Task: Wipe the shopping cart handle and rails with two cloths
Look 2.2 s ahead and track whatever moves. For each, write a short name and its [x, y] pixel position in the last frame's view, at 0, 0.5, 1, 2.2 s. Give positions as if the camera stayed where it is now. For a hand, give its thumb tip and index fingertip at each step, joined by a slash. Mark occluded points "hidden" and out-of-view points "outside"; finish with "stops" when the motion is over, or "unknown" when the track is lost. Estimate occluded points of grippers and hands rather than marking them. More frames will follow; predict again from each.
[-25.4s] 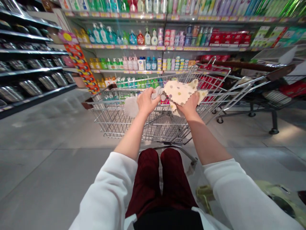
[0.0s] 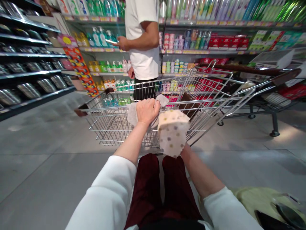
light gray cloth: [146, 111] [146, 110] [150, 131] [136, 107]
left hand: [159, 101]/[154, 106] [163, 110]/[164, 97] [153, 138]/[153, 140] [141, 113]/[138, 110]

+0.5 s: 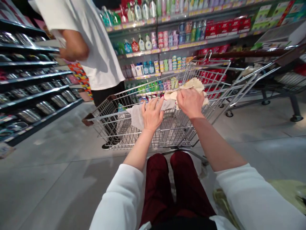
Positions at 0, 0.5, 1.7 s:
light gray cloth: [146, 113] [154, 133] [138, 111]
left hand: [163, 110]/[162, 98] [158, 139]/[159, 141] [142, 116]/[140, 114]

